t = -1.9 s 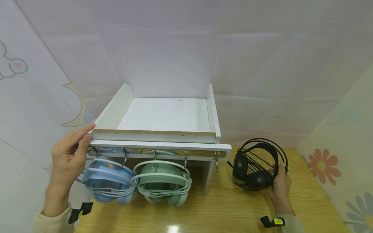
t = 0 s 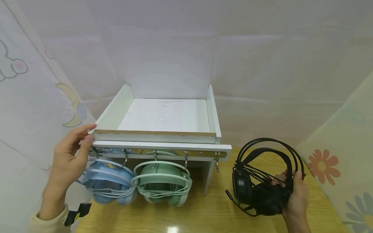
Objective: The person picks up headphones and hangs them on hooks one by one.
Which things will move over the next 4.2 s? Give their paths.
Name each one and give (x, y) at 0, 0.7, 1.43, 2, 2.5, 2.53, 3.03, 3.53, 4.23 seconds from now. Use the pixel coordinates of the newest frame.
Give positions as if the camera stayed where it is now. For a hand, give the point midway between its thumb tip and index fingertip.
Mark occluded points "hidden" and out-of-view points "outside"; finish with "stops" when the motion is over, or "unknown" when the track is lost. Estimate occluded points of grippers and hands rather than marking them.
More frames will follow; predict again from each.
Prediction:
black headphones: (267, 179) (271, 187) (274, 194) (273, 199) (266, 201) (265, 202) (259, 203) (255, 203) (249, 203)
right hand: (298, 175) (305, 183) (309, 195) (311, 200) unknown

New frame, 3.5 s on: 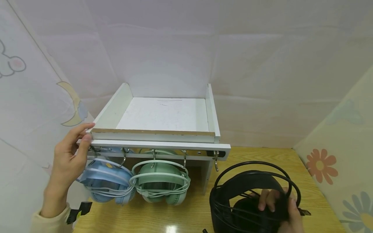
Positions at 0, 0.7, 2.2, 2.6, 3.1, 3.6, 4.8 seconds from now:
black headphones: (253, 203) (247, 202) (235, 200) (232, 199) (229, 198) (227, 199) (222, 201)
right hand: (287, 204) (281, 198) (269, 196) (264, 195) (261, 194) (259, 195) (253, 197)

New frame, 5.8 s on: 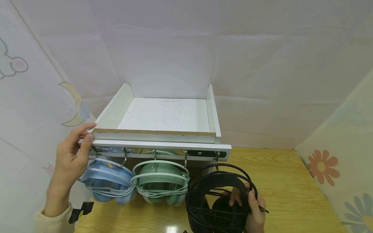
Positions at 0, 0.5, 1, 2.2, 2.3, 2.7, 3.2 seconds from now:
black headphones: (221, 202) (222, 201) (223, 198) (222, 193) (222, 193) (222, 192) hidden
right hand: (251, 196) (251, 194) (251, 190) (249, 184) stops

